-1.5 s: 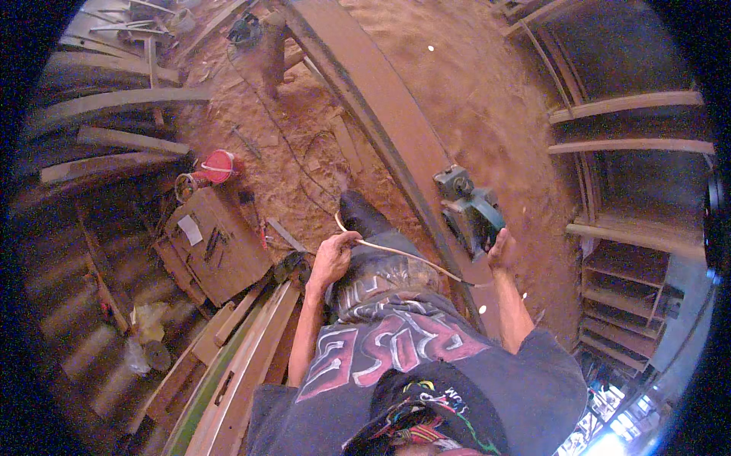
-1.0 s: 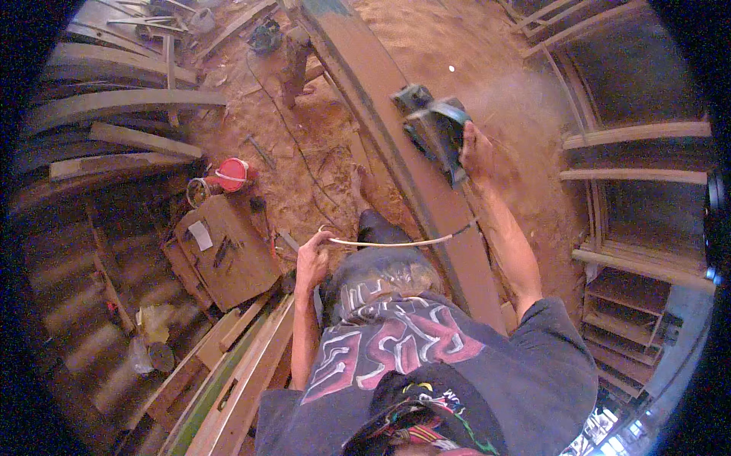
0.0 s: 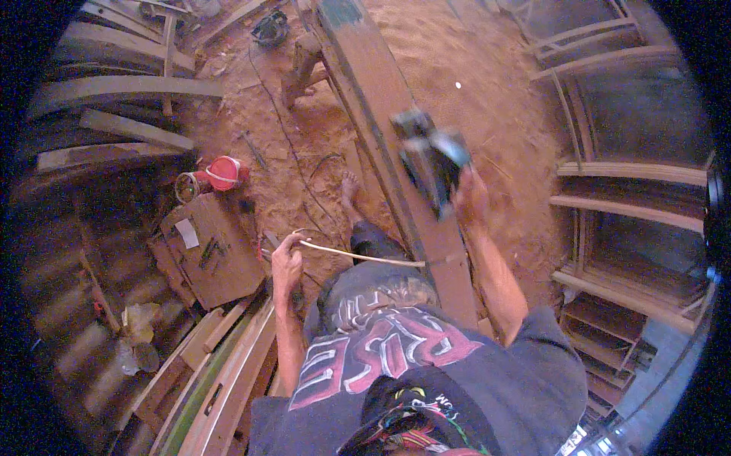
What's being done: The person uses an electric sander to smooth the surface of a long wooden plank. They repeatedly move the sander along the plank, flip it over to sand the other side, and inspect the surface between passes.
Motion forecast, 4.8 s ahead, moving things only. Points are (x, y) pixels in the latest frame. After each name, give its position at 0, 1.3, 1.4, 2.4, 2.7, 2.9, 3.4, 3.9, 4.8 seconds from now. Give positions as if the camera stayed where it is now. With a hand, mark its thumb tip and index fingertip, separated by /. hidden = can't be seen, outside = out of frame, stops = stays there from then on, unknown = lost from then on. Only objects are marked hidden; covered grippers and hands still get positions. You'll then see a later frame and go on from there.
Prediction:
green electric planer: (432, 160) (410, 122) (434, 176) (371, 58) (440, 191) (437, 179) (358, 24) (417, 156) (339, 58)
white power cord: (354, 256) (366, 257) (364, 273) (364, 224) (369, 278) (370, 275) (364, 190) (366, 271) (357, 200)
left hand: (298, 251)/(305, 237) (306, 257)/(310, 242) (311, 259)/(317, 246) (310, 259)/(314, 245) (312, 266)/(316, 254) (312, 264)/(317, 253) (320, 259)/(321, 243) (309, 267)/(314, 256) (330, 264)/(334, 249)
right hand: (464, 175)/(464, 176) (443, 117)/(436, 121) (466, 186)/(462, 190) (398, 41)/(398, 55) (474, 201)/(464, 209) (472, 191)/(462, 200) (389, 34)/(395, 55) (452, 150)/(445, 161) (331, 8)/(341, 11)

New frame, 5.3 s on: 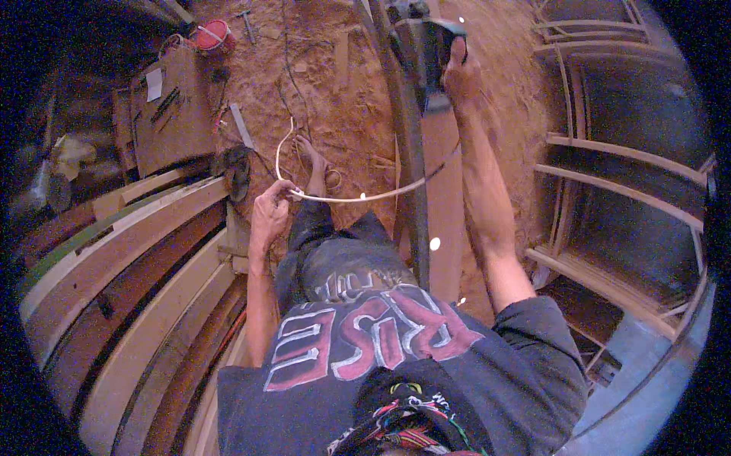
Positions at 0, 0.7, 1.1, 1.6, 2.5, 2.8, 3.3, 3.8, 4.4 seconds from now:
green electric planer: (427, 55) (442, 178) (393, 17) (388, 59) (358, 111) (347, 28) (409, 142) (424, 188) (448, 168)
white power cord: (354, 199) (358, 242) (348, 193) (340, 197) (330, 238) (334, 177) (341, 226) (373, 219) (357, 196)
left hand: (282, 201)/(292, 187) (303, 214)/(313, 205) (287, 201)/(295, 188) (271, 207)/(279, 197) (277, 214)/(282, 208) (273, 212)/(277, 203) (282, 203)/(287, 194) (327, 195)/(335, 171) (411, 199)/(420, 163)
right hand: (456, 41)/(456, 45) (478, 192)/(465, 199) outside/(417, 10) (404, 25)/(404, 42) (383, 103)/(387, 107) outside (436, 148)/(439, 140) (459, 187)/(439, 197) (458, 188)/(450, 172)

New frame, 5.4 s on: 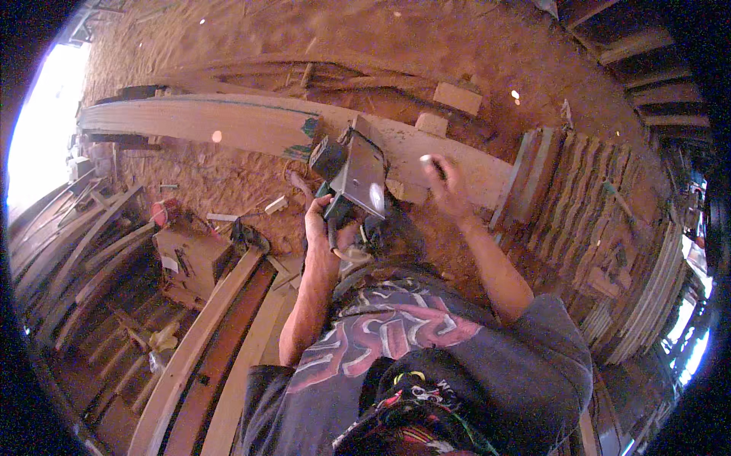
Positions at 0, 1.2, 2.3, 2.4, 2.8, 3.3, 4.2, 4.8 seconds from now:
green electric planer: (354, 177) (357, 178) (358, 184) (358, 183) (358, 184) (360, 189) stops
white power cord: (352, 258) (363, 266) (365, 272) (365, 271) (363, 272) (362, 275) (367, 275) (369, 276)
small white wax stick: (427, 160) (363, 207) (384, 203) (379, 166) (371, 161) (368, 122) (375, 129) (406, 158)
left hand: (327, 193)/(340, 191) (338, 207)/(342, 200) (338, 212)/(340, 203) (338, 211)/(341, 201) (337, 212)/(338, 202) stops
right hand: (427, 166)/(426, 159) (379, 197)/(366, 191) (389, 203)/(382, 196) (381, 182)/(377, 173) (380, 175)/(369, 169) (372, 129)/(372, 124) (374, 129)/(375, 127) (405, 155)/(409, 151)

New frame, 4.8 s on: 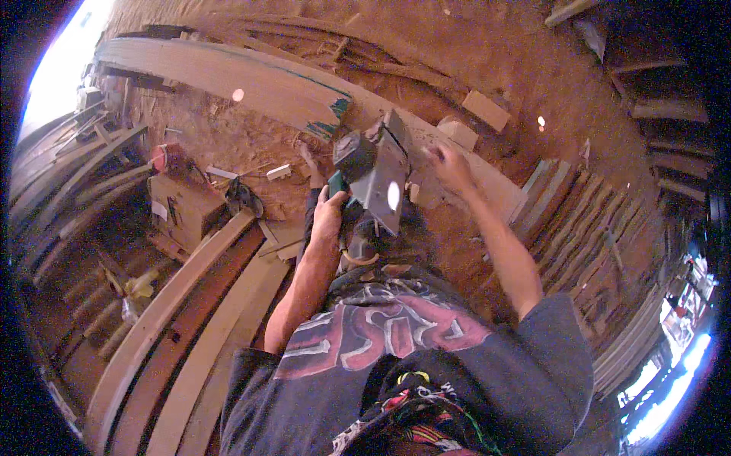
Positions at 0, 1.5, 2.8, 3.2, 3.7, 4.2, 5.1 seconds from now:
green electric planer: (375, 173) (420, 152) stops
long wooden plank with teal-painted ends: (226, 72) (167, 78) (152, 121) (129, 123) (95, 114) (74, 95) (67, 82)
white power cord: (360, 262) (297, 132) stops
left hand: (343, 192)/(344, 184) (353, 117)/(338, 117) (263, 186)/(285, 181) (221, 189)/(245, 149) (115, 202)/(136, 123) (43, 209)/(46, 125) unknown
right hand: (426, 150)/(431, 146) (426, 83)/(427, 60) (309, 185)/(322, 183) (336, 121)/(334, 146) (338, 82)/(347, 96) (436, 113)/(443, 112) (436, 108)/(442, 110)

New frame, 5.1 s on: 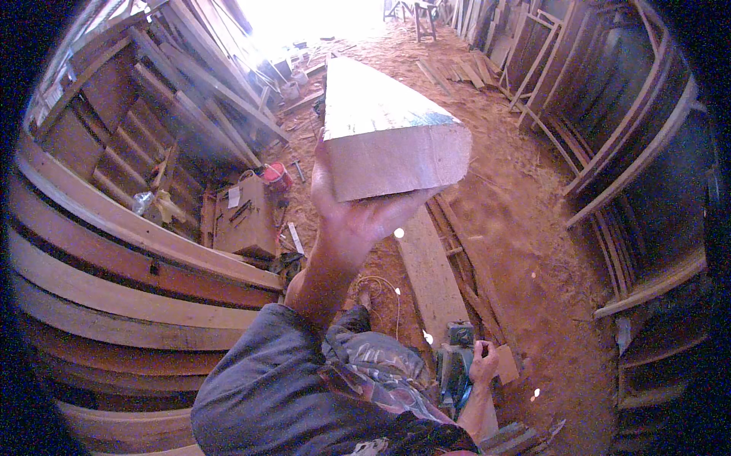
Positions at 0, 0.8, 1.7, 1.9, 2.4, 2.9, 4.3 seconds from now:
left hand: (320, 133)/(391, 105) (342, 134)/(388, 126) (342, 128)/(392, 116) (328, 133)/(385, 113) (323, 126)/(385, 96) (325, 128)/(390, 97) (337, 118)/(404, 92)

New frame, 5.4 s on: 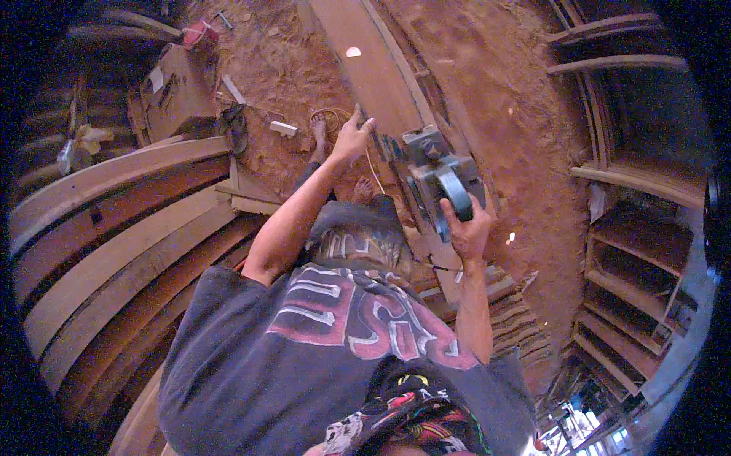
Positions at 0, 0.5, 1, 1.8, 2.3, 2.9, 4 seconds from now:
green electric planer: (440, 182) (430, 161) (418, 121) (446, 179) (385, 58) (431, 135) (398, 71)
long wooden plank with teal-painted ends: (360, 51) (365, 63) (364, 49) (380, 76) (377, 96) stops
white power cord: (375, 173) (375, 173) (375, 173) (375, 173) (375, 173) (368, 174) (370, 201)
left hand: (374, 123)/(357, 108) (372, 124)/(368, 107) (369, 119)/(376, 116) (375, 137)/(382, 128) (429, 234)/(437, 223) (412, 250)/(411, 245) (327, 198)/(318, 198)
right hand: (444, 202)/(455, 196) (459, 170)/(452, 156) (446, 131)/(441, 127) (484, 202)/(471, 202) (419, 38)/(420, 53) (466, 159)/(462, 162) (419, 54)/(415, 76)

